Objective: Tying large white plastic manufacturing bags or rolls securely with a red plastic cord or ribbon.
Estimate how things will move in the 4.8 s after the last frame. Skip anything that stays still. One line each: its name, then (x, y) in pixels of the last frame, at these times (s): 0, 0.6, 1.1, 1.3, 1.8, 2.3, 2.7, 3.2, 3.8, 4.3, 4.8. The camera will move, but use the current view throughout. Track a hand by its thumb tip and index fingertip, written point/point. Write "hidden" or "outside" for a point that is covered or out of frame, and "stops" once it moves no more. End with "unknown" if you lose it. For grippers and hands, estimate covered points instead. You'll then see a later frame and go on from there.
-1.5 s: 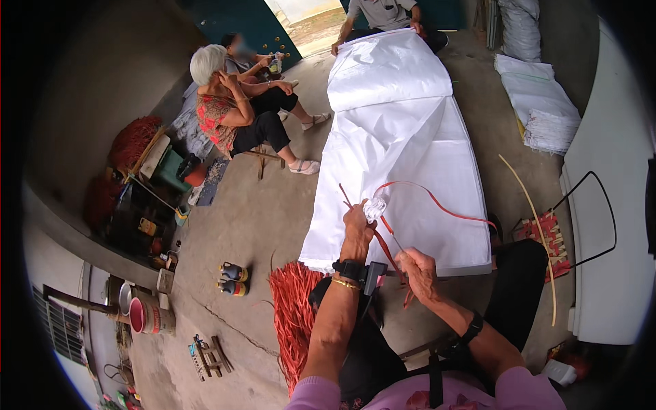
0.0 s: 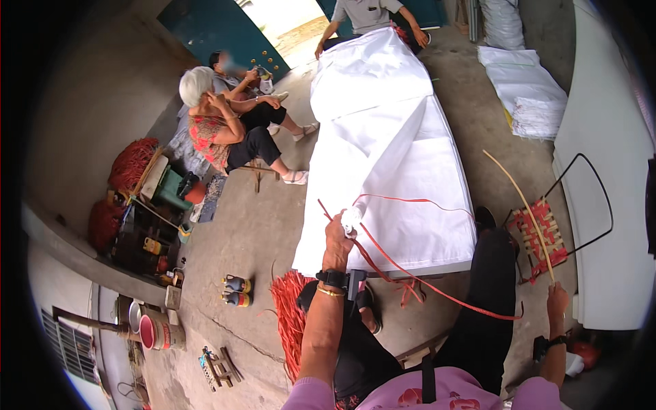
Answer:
long bamboo stick: (531, 210) (499, 188) (449, 86) (516, 156) (513, 203) stops
large metal needle: hidden hidden hidden hidden (560, 206) (397, 200) (414, 208) (419, 190) (408, 200) (402, 204) (402, 207)
white woven plastic bag: (377, 152) (360, 144) (357, 78) stops
red plastic cord: (410, 275) (398, 259) (320, 101) (320, 101) hidden hidden hidden hidden hidden hidden hidden
red plastic cord: (371, 262) (367, 251) (358, 254) (356, 252) (362, 255) (368, 258) (380, 260) (395, 270) (392, 252) (387, 254) (389, 257)
red plastic cord: (327, 212) (314, 200) (319, 213) (319, 203) (341, 207) (364, 211) (384, 217) (384, 213) (376, 211) stops
left hand: (339, 210)/(346, 208) (333, 192)/(337, 191) (336, 206)/(340, 203) (337, 198)/(343, 194) unknown
right hand: (551, 286)/(554, 288) (590, 267)/(595, 272) (487, 139)/(495, 146) (544, 230)/(547, 236) (547, 208)/(543, 214) (374, 212)/(382, 200) (393, 200)/(393, 206) (400, 200)/(400, 204) (394, 206)/(401, 214) (407, 211)/(407, 210) (408, 212)/(410, 212)

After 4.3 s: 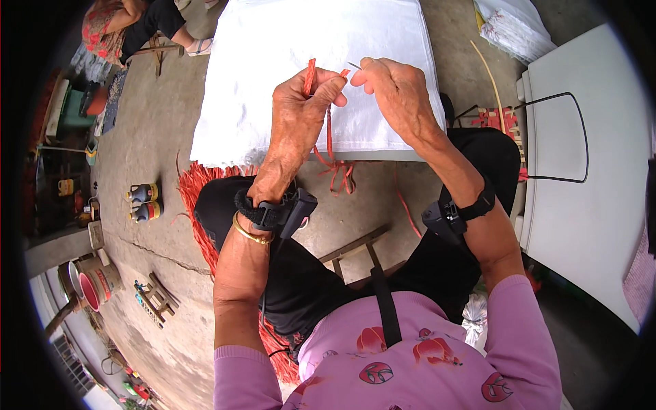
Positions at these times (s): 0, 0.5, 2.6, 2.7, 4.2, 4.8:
large metal needle: (360, 68) (360, 71) (379, 57) (379, 51) (408, 112) (404, 110)
white woven plastic bag: (313, 53) (313, 53) (313, 53) (313, 53) (313, 53) (335, 66)
red plastic cord: (330, 138) (333, 143) (361, 135) (366, 133) (422, 166) (425, 167)
red plastic cord: (310, 77) (315, 80) (309, 91) (311, 93) (337, 102) (374, 131)
left hand: (341, 77)/(343, 81) (342, 83)/(348, 85) (328, 88)/(333, 94) (330, 91)/(334, 96) (350, 114)/(345, 110) (374, 132)/(371, 128)
right hand: (367, 79)/(366, 77) (368, 81)/(372, 81) (355, 80)/(345, 100) (360, 72)/(346, 101) (417, 118)/(431, 121) (415, 112)/(428, 116)

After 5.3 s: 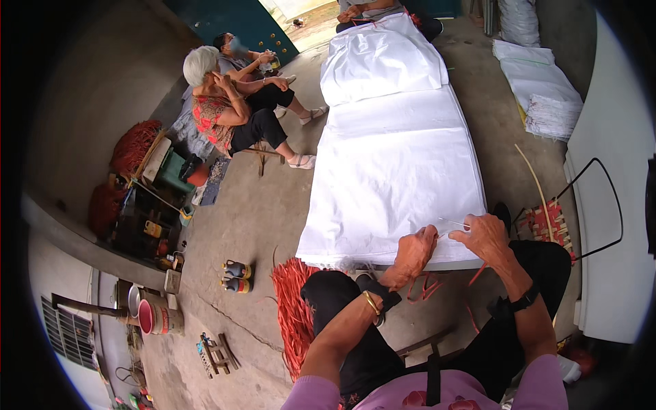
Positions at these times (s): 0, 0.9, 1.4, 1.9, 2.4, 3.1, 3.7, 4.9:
large metal needle: (455, 222) (451, 201) (444, 190) (451, 181) (445, 180) (439, 183) (436, 187) (435, 191)
red plastic cord: (477, 275) (468, 264) (467, 258) (471, 255) (469, 253) (465, 253) stops
red plastic cord: (424, 287) (425, 285) (427, 283) (414, 216) (380, 213) (390, 215) (393, 216) (396, 216)
left hand: (435, 239)/(432, 234) (434, 228)/(429, 224) (432, 228)/(426, 229) (415, 217)/(411, 216) (383, 215)/(380, 215) (395, 216)/(389, 219) (397, 217)/(391, 220) (401, 218)/(393, 221)
right hand: (457, 232)/(472, 230) (471, 211)/(472, 209) (464, 200)/(463, 199) (471, 196)/(470, 192) (460, 199)/(464, 190) (458, 199)/(455, 189) (458, 201)/(456, 194) (458, 202)/(456, 197)

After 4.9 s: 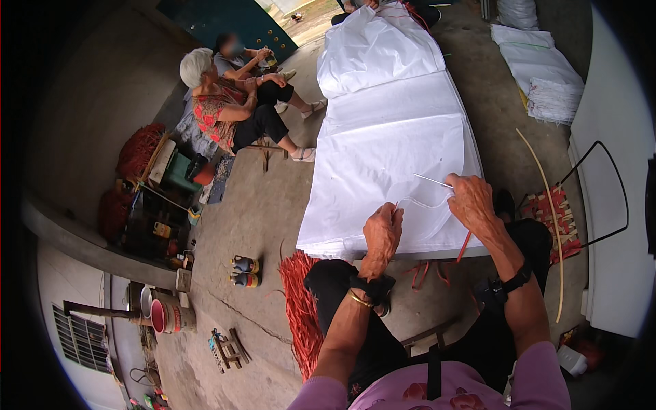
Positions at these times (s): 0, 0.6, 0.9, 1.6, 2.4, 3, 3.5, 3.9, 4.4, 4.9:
red plastic cord: (396, 208) (397, 209) (397, 209) (398, 209) (400, 209) (411, 216) (412, 218) (417, 275) stops
left hand: (401, 210)/(393, 213) (403, 210)/(394, 214) (403, 211)/(394, 214) (404, 211)/(395, 215) (406, 212)/(398, 211) (414, 221)/(411, 210) (415, 221)/(411, 213) (418, 222)/(413, 213) (417, 222)/(413, 214) (423, 221)/(414, 213)

